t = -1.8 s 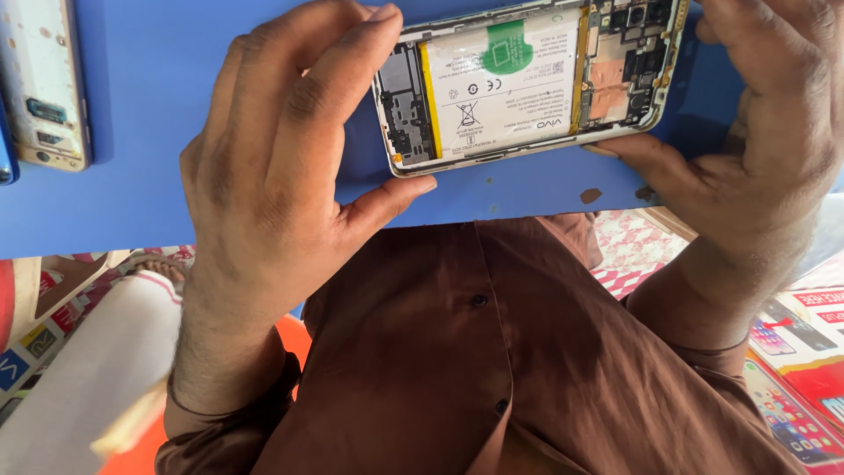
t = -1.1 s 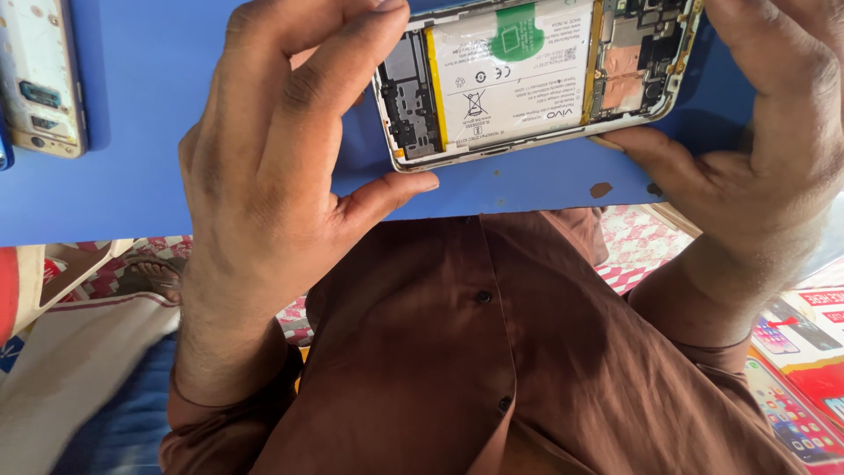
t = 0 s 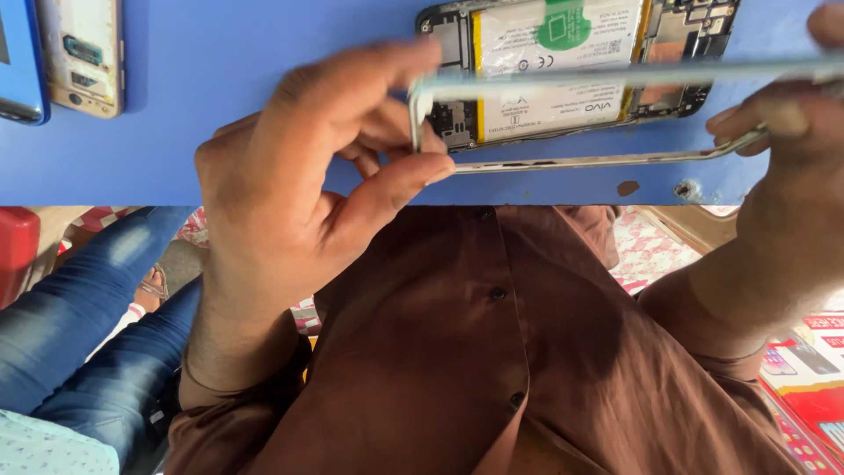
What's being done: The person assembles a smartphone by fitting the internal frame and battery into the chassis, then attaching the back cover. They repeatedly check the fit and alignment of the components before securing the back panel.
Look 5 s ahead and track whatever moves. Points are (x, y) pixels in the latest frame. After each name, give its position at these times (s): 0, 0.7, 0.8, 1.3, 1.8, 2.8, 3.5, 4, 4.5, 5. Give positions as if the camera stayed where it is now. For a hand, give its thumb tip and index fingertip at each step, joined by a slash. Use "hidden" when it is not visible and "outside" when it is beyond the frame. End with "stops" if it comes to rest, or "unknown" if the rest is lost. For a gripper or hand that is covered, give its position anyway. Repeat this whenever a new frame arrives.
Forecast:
open phone chassis with white battery: (578, 63) (578, 63) (578, 63) (578, 63) (578, 63) (542, 62) (553, 58) (567, 60) (564, 76) (571, 83)
silver-blue phone rim frame: (613, 119) (605, 71) (607, 71) (587, 78) (583, 70) (543, 64) (552, 61) (566, 62) (561, 78) (568, 83)
left hand: (442, 164)/(405, 74) (443, 189)/(402, 38) (438, 184)/(399, 39) (427, 168)/(406, 31) (434, 159)/(413, 27) (459, 143)/outside (453, 154)/(473, 2) (419, 64)/outside (472, 180)/(493, 17) (503, 131)/(466, 60)
right hand: (772, 100)/(754, 107) (792, 33)/(755, 77) (780, 47)/(748, 77) (657, 134)/(743, 27) (630, 145)/(741, 7) (623, 145)/(694, 45) (617, 156)/(708, 43) (608, 154)/(729, 17) (609, 141)/(738, 22) (719, 97)/(777, 29)

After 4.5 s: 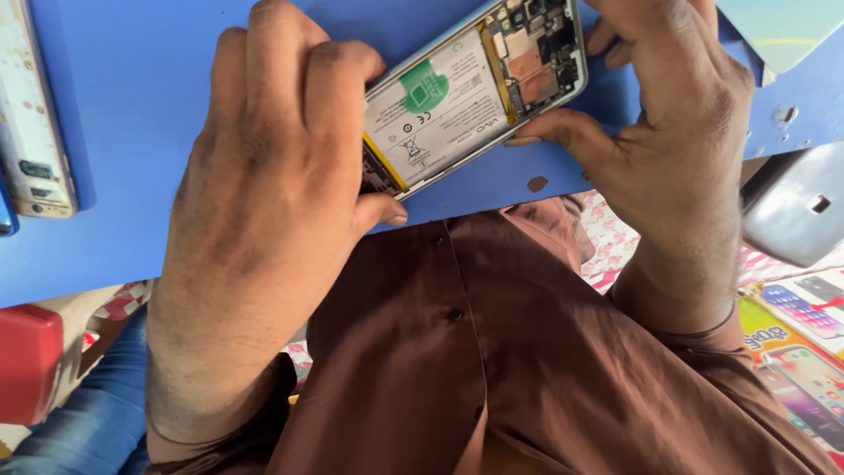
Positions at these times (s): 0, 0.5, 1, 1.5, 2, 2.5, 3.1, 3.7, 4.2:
open phone chassis with white battery: (455, 102) (459, 107) (509, 109) (513, 117) (535, 164) (540, 157) (515, 155) (493, 133) (488, 140)
silver-blue phone rim frame: (455, 103) (459, 107) (514, 112) (517, 121) (536, 178) (540, 166) (514, 165) (493, 141) (487, 146)
left hand: (404, 208)/(365, 73) (413, 162)/(361, 109) (453, 198)/(428, 136) (445, 188)/(418, 160) (444, 163)/(450, 135) (449, 152)/(452, 124) (440, 159)/(433, 160) (433, 166)/(423, 149) (446, 171)/(445, 139)
right hand: (525, 144)/(595, 21) (591, 93)/(627, 22) outside/(630, 15) (662, 45)/(644, 19) (656, 165)/(672, 94) (683, 140)/(671, 115) (625, 252)/(627, 196) (552, 167)/(587, 124) (545, 122)/(576, 115)

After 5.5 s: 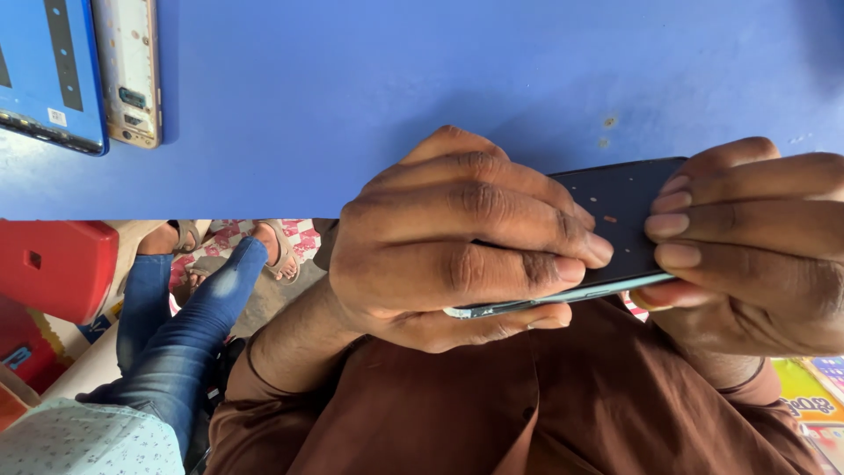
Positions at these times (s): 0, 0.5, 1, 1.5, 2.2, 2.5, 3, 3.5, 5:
open phone chassis with white battery: (593, 235) (611, 236) (603, 213) (596, 215) (553, 166) (594, 241) (531, 258) (538, 247) (655, 211)
silver-blue phone rim frame: (593, 247) (610, 249) (605, 223) (596, 227) (556, 167) (594, 253) (532, 272) (541, 260) (652, 225)
left hand: (571, 323)/(564, 278) (584, 316)/(571, 256) (578, 267)/(561, 221) (585, 274)/(572, 233) (469, 190)/(450, 157) (502, 266)/(499, 238) (497, 340)/(467, 312) (456, 338)/(453, 270) (720, 391)/(695, 281)
right hand: (625, 304)/(661, 259) (640, 277)/(687, 225) (620, 301)/(645, 218) (585, 282)/(610, 256) (743, 287)/(749, 259) (774, 294)/(809, 213) (593, 278)/(631, 234) (651, 255)/(660, 201) (815, 347)/(824, 252)

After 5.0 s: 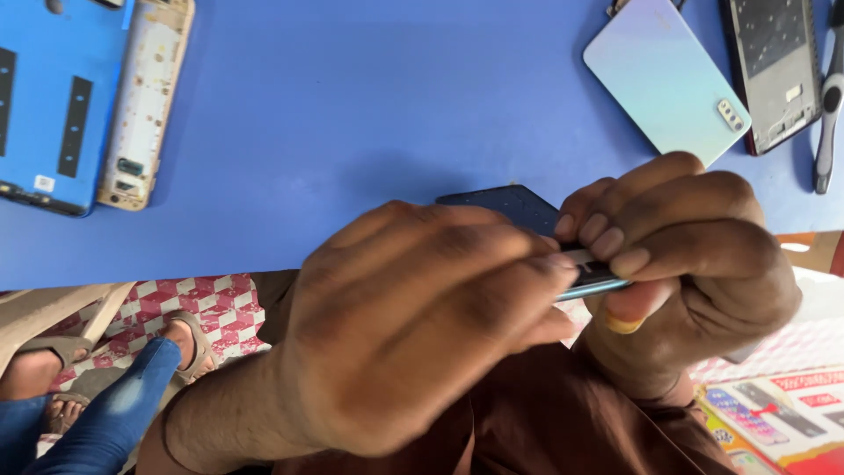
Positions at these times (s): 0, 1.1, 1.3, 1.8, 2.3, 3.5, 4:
open phone chassis with white battery: (527, 231) (516, 231) (521, 239) (554, 247) (550, 236) (495, 202) (532, 215)
silver-blue phone rim frame: (527, 240) (518, 240) (523, 250) (560, 259) (550, 236) (495, 204) (534, 218)
left hand: (582, 341)/(551, 266) (544, 342)/(526, 293) (539, 340)/(523, 284) (521, 282)/(512, 236) (510, 232)/(495, 199) (416, 140)/(433, 161) (428, 139)/(467, 155)
right hand: (625, 302)/(627, 251) (592, 316)/(603, 272) (572, 336)/(593, 277) (620, 258)/(649, 213) (648, 201)/(690, 151) (558, 298)/(589, 219) (609, 308)/(632, 223)

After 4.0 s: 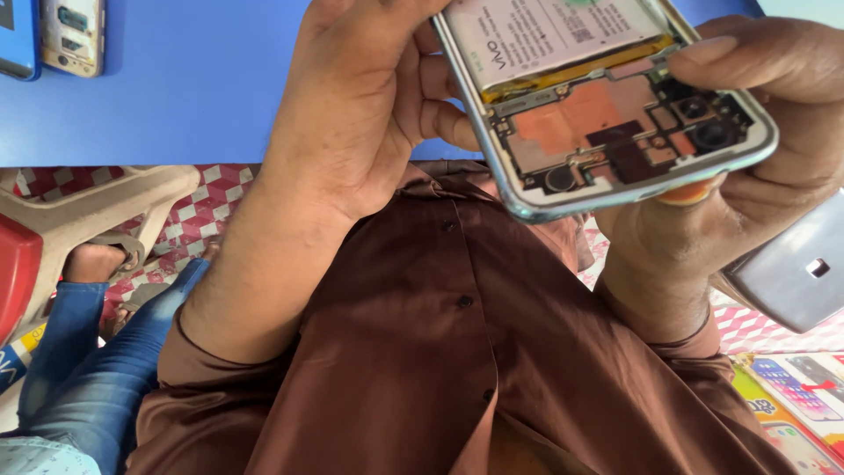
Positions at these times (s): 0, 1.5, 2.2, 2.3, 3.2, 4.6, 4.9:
open phone chassis with white battery: (574, 59) (613, 73) (611, 46) (616, 47) (578, 106) (626, 62) (593, 91)
silver-blue phone rim frame: (576, 63) (617, 77) (613, 50) (617, 48) (582, 72) (676, 17) outside
left hand: outside (590, 163)/(535, 104) (535, 57)/(521, 83) (548, 45)/(531, 80) (533, 55)/(525, 48) (696, 194)/(660, 123) (500, 45)/(466, 10)
right hand: (673, 174)/(713, 70) (728, 95)/(716, 48) (690, 90)/(678, 60) (687, 93)/(676, 62) (655, 101)/(674, 73) (668, 198)/(746, 71) (627, 182)/(696, 92)

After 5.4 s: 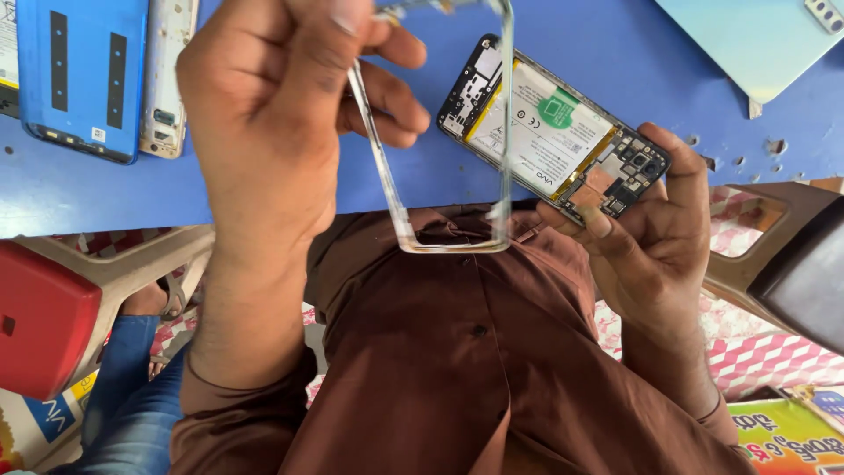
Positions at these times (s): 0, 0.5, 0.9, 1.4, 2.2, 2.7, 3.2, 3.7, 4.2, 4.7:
open phone chassis with white battery: (551, 137) (550, 153) (544, 149) (554, 114) (569, 96) (570, 112) (528, 110) (534, 114) (564, 78) (658, 65)
silver-blue phone rim frame: (435, 125) (408, 116) (552, 131) (568, 96) (369, 30) (413, 89) (525, 108) (532, 114) (497, 124) (509, 72)
left hand: (346, 12)/(365, 40) (607, 104)/(540, 90) (633, 132)/(609, 120) (630, 116)/(601, 53) outside outside (373, 41)/(404, 51) (383, 55)/(421, 36) (365, 90)/(390, 69) (388, 76)/(404, 44)
right hand: (591, 209)/(645, 128) (598, 193)/(647, 100) (564, 223)/(639, 86) (560, 221)/(637, 64) (618, 171)/(693, 85) (609, 190)/(671, 126) (567, 206)/(635, 150) (581, 211)/(639, 146) (660, 142)/(726, 46) (772, 126)/outside

